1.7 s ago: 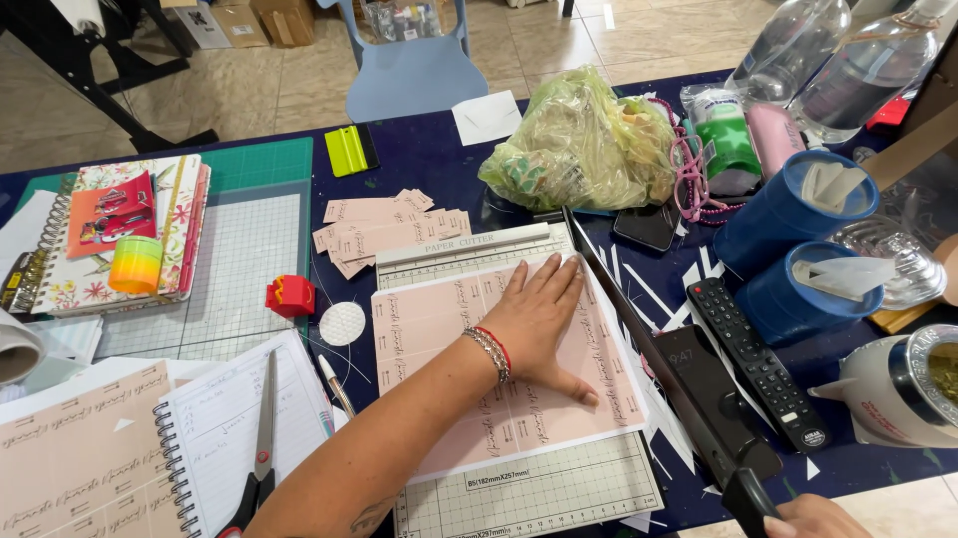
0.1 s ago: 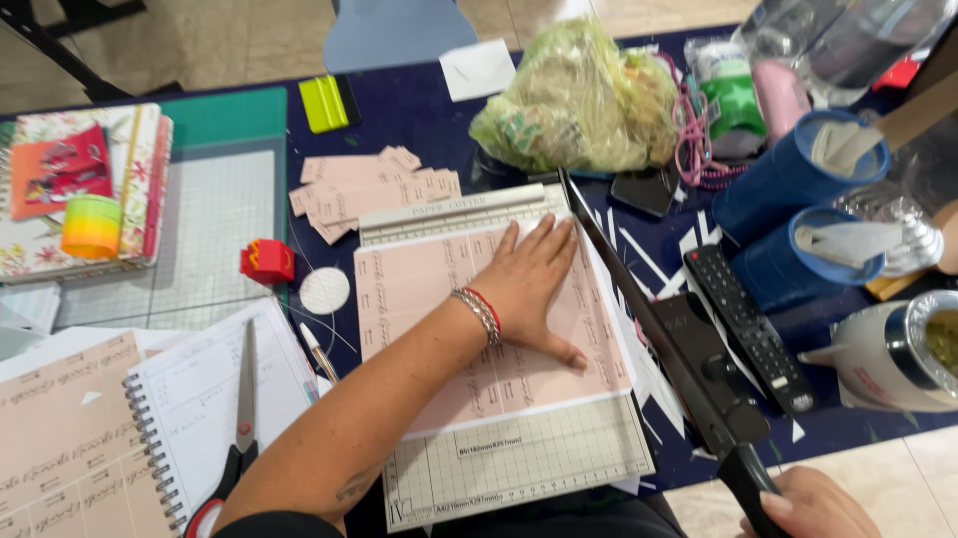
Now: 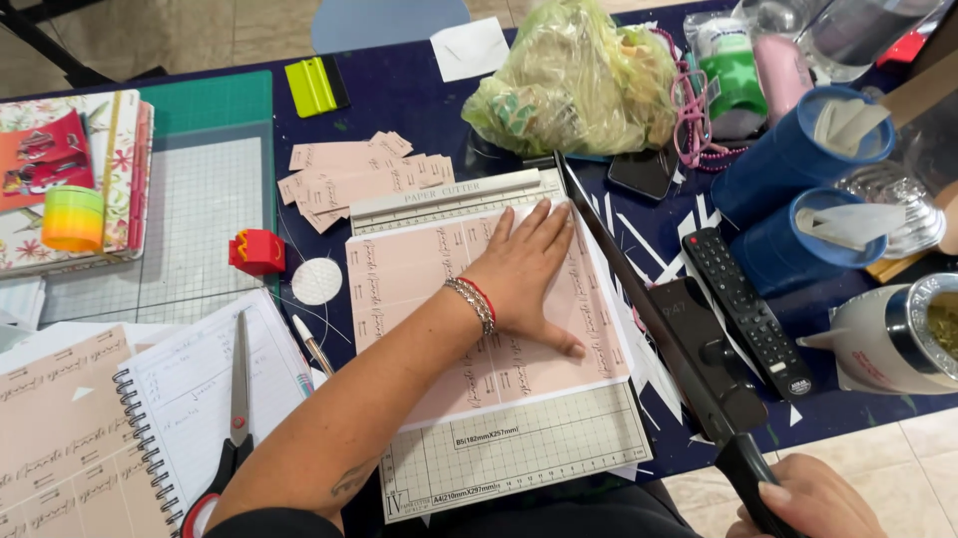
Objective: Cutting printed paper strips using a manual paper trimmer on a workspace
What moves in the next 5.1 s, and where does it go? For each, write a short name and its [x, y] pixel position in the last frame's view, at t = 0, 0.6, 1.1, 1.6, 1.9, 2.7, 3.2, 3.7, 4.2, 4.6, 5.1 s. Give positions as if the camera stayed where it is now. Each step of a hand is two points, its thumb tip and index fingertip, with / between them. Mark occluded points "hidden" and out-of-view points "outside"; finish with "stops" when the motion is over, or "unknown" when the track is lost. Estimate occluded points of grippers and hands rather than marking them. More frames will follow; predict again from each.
pink printed paper sheet: [485, 311] [482, 310] [484, 311] [493, 341] [483, 410] [480, 418] [503, 416] [528, 348] [530, 339] stops
paper trimmer blade arm with black handle: [704, 403] [700, 407] [676, 422] [692, 413] [758, 370] [785, 345] [767, 341] [761, 333] [749, 343] [747, 353] [749, 358]
left hand: [583, 360]/[576, 221] [586, 364]/[573, 223] [586, 363]/[572, 225] [590, 355]/[576, 226] [560, 340]/[520, 241] outside/[738, 518] [570, 431]/[591, 291] [602, 360]/[576, 235] [604, 354]/[574, 230] stops
right hand: [750, 503]/[761, 480] [764, 506]/[760, 484] [706, 530]/[709, 501] [721, 494]/[745, 474] [806, 442]/[856, 403] [854, 385]/[879, 354] [823, 392]/[854, 357] [834, 405]/[851, 353] [815, 426]/[830, 375] [809, 438]/[828, 386] [813, 446]/[827, 395]

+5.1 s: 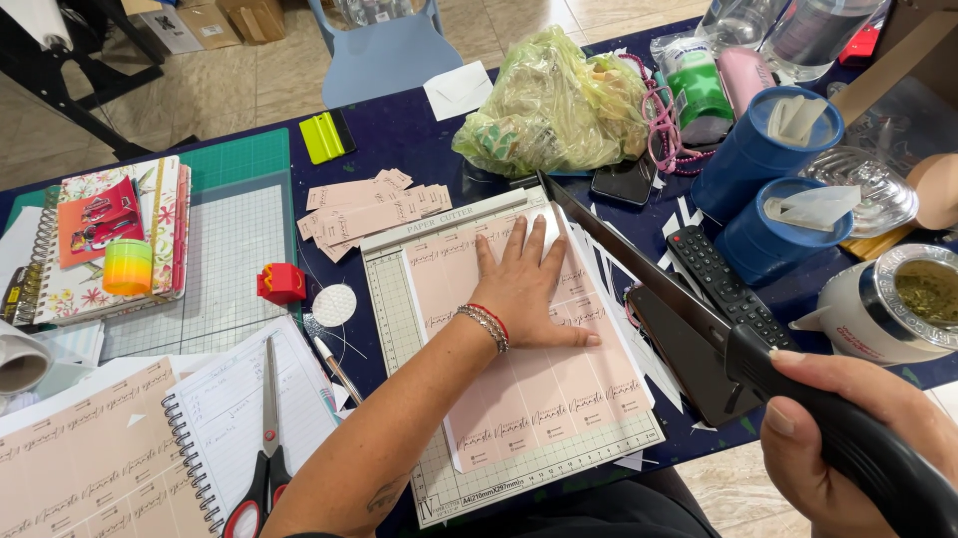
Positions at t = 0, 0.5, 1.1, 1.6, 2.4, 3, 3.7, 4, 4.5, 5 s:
pink printed paper sheet: [524, 330] [522, 330] [519, 334] [520, 330] [520, 331] [522, 348] [496, 473] [491, 426] [548, 369] [527, 323]
paper trimmer blade arm with black handle: [718, 330] [716, 332] [717, 341] [715, 339] [703, 365] [684, 387] [714, 318] [715, 310] [718, 296] [726, 300]
left hand: [600, 343]/[563, 236] [599, 342]/[562, 235] [600, 343]/[563, 237] [602, 342]/[561, 238] [605, 347]/[562, 235] [604, 345]/[563, 238] [517, 450]/[487, 373] [567, 420]/[532, 334] [604, 352]/[568, 240] [580, 336]/[565, 225]
right hand: [781, 402]/[791, 356] [777, 404]/[791, 359] [781, 414]/[797, 376] [777, 415]/[798, 376] [759, 463]/[772, 419] [716, 468]/[739, 442] [762, 336]/[778, 317] [759, 332]/[777, 309] [766, 328]/[780, 306] [796, 351]/[802, 318]

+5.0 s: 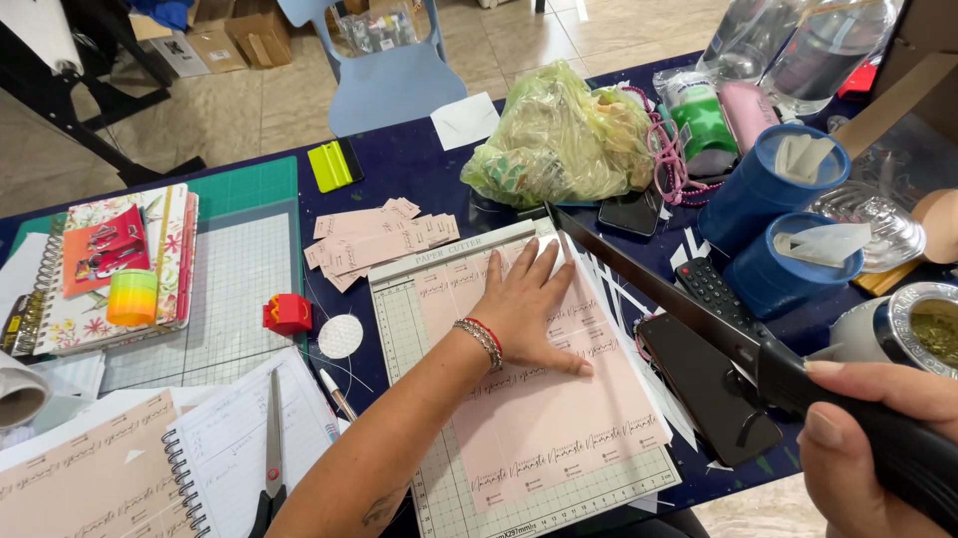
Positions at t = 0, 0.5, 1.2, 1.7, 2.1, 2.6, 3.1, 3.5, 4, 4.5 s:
pink printed paper sheet: [539, 366] [537, 365] [536, 364] [531, 362] [530, 362] [530, 359] [532, 356] [540, 357] [535, 357] [564, 348]
paper trimmer blade arm with black handle: [744, 348] [745, 357] [746, 358] [748, 378] [745, 373] [731, 393] [668, 429] [726, 383] [747, 283] [748, 283]
left hand: [590, 375]/[573, 260] [589, 374]/[572, 259] [588, 373]/[572, 257] [590, 375]/[572, 261] [588, 376]/[572, 263] [588, 379]/[574, 260] [589, 376]/[575, 260] [588, 375]/[576, 260] [588, 350]/[549, 264] [606, 367]/[565, 261]
right hand: [820, 405]/[823, 370] [817, 413]/[821, 379] [814, 416]/[817, 381] [814, 445]/[821, 405] [813, 447]/[823, 408] [792, 484]/[801, 443] [697, 529]/[718, 509] [763, 452]/[796, 418] [798, 295]/[831, 260] [809, 302]/[825, 261]

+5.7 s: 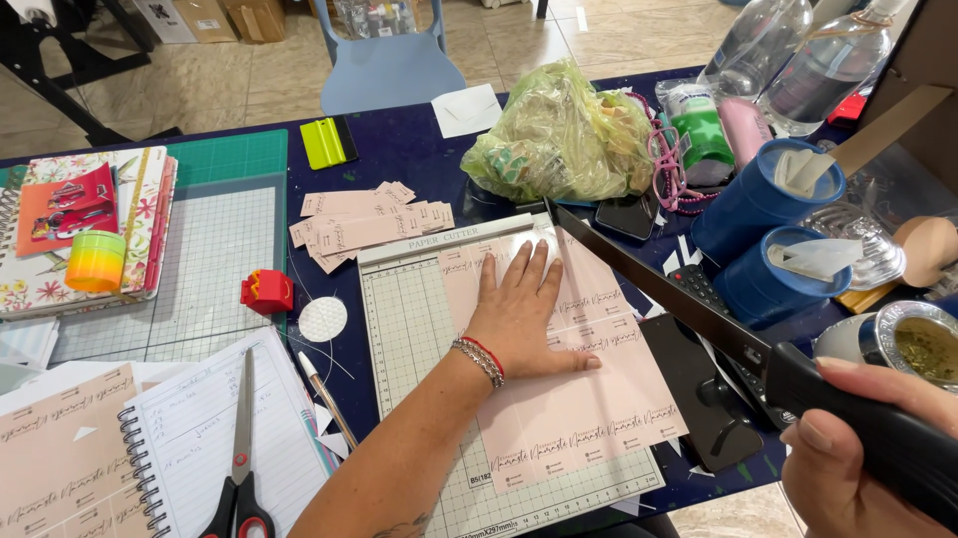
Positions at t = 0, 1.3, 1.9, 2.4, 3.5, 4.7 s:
pink printed paper sheet: [557, 353] [555, 350] [552, 350] [553, 350] [539, 355] [578, 344]
paper trimmer blade arm with black handle: [756, 354] [754, 362] [759, 374] [759, 373] [662, 430] [764, 341]
right hand: [814, 398]/[834, 364] [812, 408]/[826, 378] [838, 429]/[849, 393] [837, 427]/[849, 395] [691, 533]/[708, 511] [808, 377]/[838, 354]

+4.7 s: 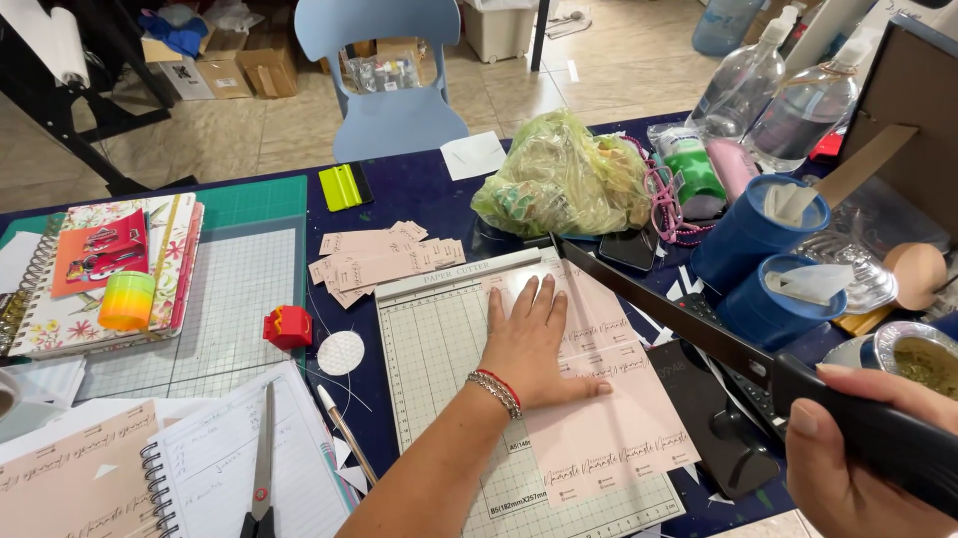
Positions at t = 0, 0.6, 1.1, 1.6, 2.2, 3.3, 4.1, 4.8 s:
paper trimmer blade arm with black handle: [759, 363] [757, 370] [754, 371] [755, 370] [756, 393] [756, 393] [727, 446] [758, 370]
right hand: [803, 396]/[829, 373] [796, 404]/[822, 375] [796, 410]/[824, 381] [802, 421]/[823, 389] [801, 440]/[829, 407] [800, 440]/[829, 409] [762, 532]/[772, 494] [797, 417]/[834, 373]

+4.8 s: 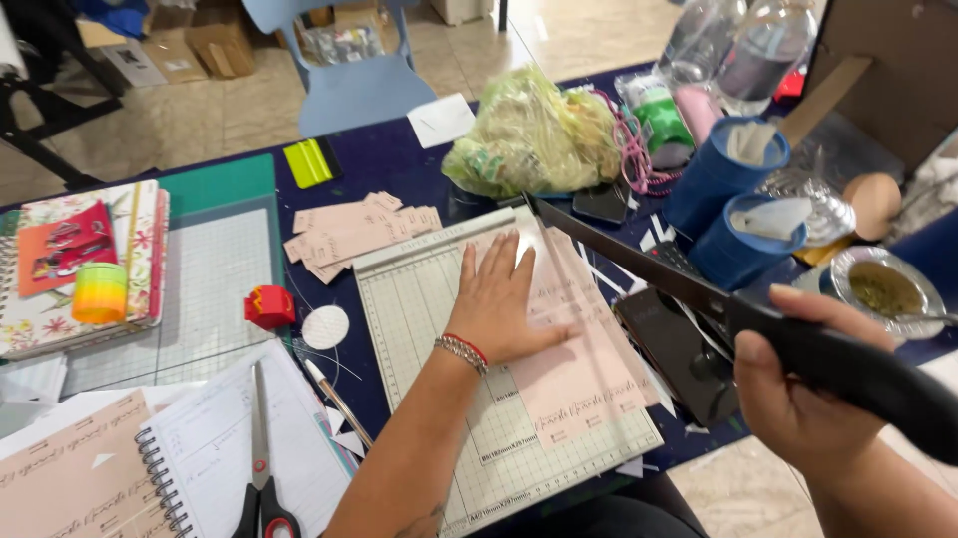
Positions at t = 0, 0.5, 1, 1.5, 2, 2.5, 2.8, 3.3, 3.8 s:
pink printed paper sheet: [561, 332] [570, 326] stops
paper trimmer blade arm with black handle: [716, 303] [721, 277] [714, 300] [714, 311] [714, 314] [710, 310] [711, 318] [715, 327] [717, 331]
right hand: [752, 344]/[784, 300] [762, 301]/[802, 272] [750, 332]/[786, 301] [744, 348]/[768, 315] [745, 353]/[766, 319] [744, 348]/[768, 312] [744, 354]/[761, 323] [751, 367]/[776, 328] [752, 369]/[780, 336]

